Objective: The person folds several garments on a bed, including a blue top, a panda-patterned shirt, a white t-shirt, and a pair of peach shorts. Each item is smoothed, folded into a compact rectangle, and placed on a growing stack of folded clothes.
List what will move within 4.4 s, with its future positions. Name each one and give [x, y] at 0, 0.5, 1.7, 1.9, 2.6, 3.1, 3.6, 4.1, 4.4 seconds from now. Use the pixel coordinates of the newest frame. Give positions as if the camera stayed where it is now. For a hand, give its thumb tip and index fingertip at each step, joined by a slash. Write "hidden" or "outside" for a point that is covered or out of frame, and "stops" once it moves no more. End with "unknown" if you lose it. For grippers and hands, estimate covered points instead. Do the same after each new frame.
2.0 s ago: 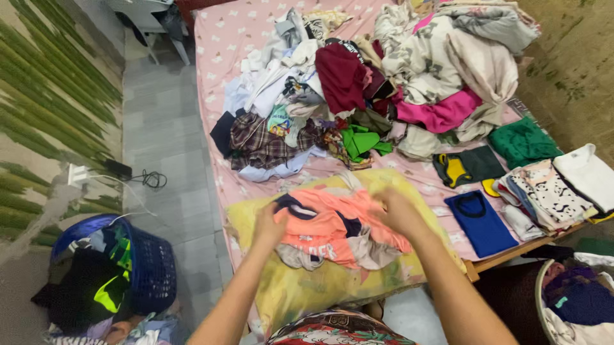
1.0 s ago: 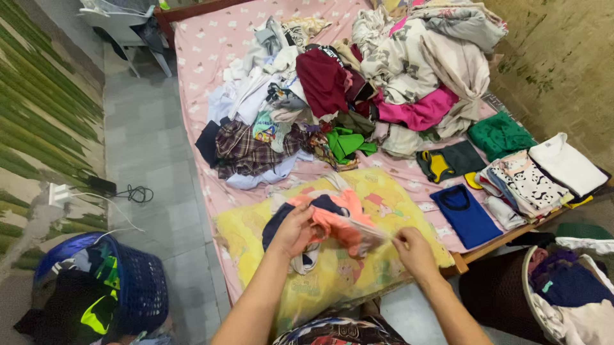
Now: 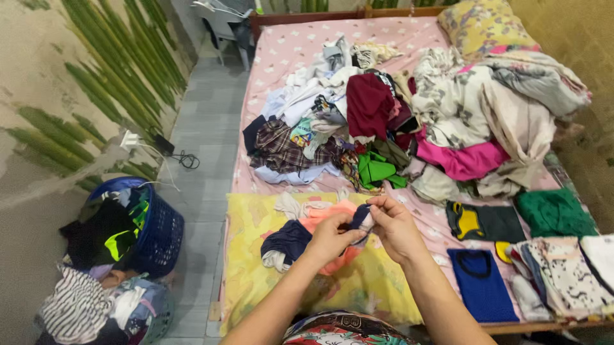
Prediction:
peach, navy and grey long-sleeved shirt: [321, 235] [337, 230] [339, 233] [340, 233] [340, 235] [342, 232] [345, 235] [344, 232] [344, 238]
left hand: [360, 232]/[357, 224] [322, 199]/[341, 200] [315, 211]/[329, 206] [319, 211]/[332, 208] [361, 236]/[360, 222] [324, 208]/[341, 206] [344, 225]/[347, 214] [353, 222]/[357, 223] [319, 211]/[338, 207]
right hand: [375, 208]/[371, 205] [376, 211]/[367, 210] [385, 210]/[376, 206] [379, 210]/[373, 206] [373, 196]/[366, 197] [373, 205]/[369, 201] [391, 192]/[376, 193] [384, 201]/[376, 199] [382, 212]/[372, 214]

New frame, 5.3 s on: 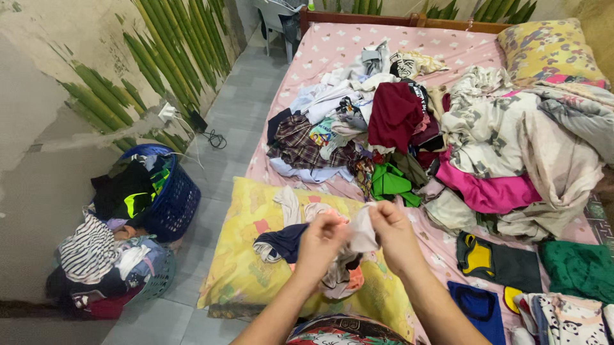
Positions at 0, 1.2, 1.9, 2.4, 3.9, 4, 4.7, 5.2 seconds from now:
peach, navy and grey long-sleeved shirt: [334, 249] [334, 247] [331, 248] [335, 247] [335, 258] [331, 253] [327, 235] [324, 226]
left hand: [345, 233]/[340, 230] [345, 234]/[354, 233] [330, 220]/[340, 220] [348, 238]/[338, 226] [312, 301]/[314, 306] [275, 257]/[287, 252] [260, 258]/[261, 240] [251, 161]/[252, 155]
right hand: [372, 209]/[368, 217] [375, 202]/[371, 207] [356, 222]/[350, 227] [374, 206]/[368, 210] [385, 218]/[391, 223] [415, 221]/[419, 225] [380, 269]/[386, 270] [442, 205]/[440, 206]

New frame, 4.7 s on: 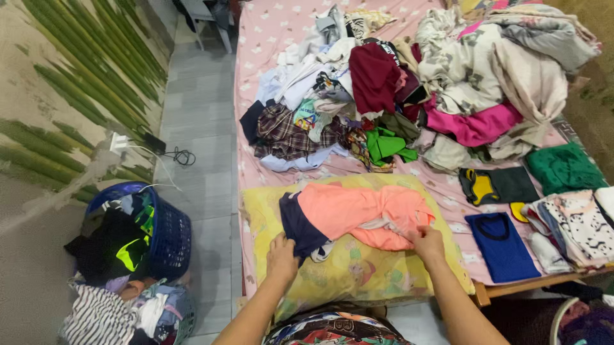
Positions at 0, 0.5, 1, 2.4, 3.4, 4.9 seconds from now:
peach, navy and grey long-sleeved shirt: [355, 216] [360, 209] [359, 191] [363, 215] [349, 195] [358, 217]
left hand: [298, 260]/[293, 242] [263, 166]/[262, 160] [259, 142]/[257, 130] [259, 141]/[245, 131] [283, 150]/[284, 153] [289, 243]/[279, 251]
right hand: [413, 230]/[417, 230] [465, 155]/[463, 156] [453, 153]/[449, 136] [460, 202]/[468, 202] [423, 206]/[421, 209] [428, 232]/[429, 229]

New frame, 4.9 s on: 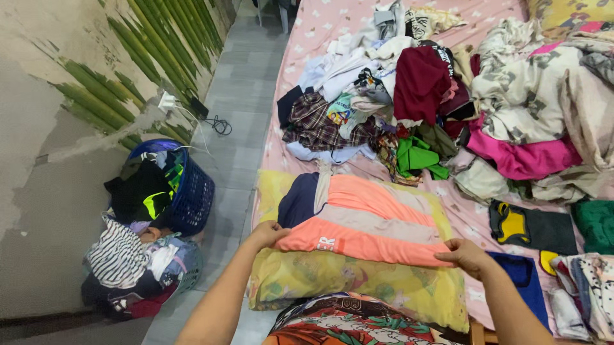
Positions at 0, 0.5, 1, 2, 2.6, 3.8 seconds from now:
peach, navy and grey long-sleeved shirt: [363, 222] [360, 216] [355, 220] [353, 225] [354, 227] [345, 232]
left hand: [289, 232]/[279, 237] [287, 226]/[273, 232] [275, 239]/[273, 240] [325, 258]/[313, 231] [296, 185]/[289, 185] [307, 188]/[304, 187]
right hand: [433, 254]/[435, 251] [446, 214]/[439, 212] [436, 227]/[441, 229] [377, 252]/[383, 227] [420, 255]/[437, 239] [361, 178]/[351, 165]

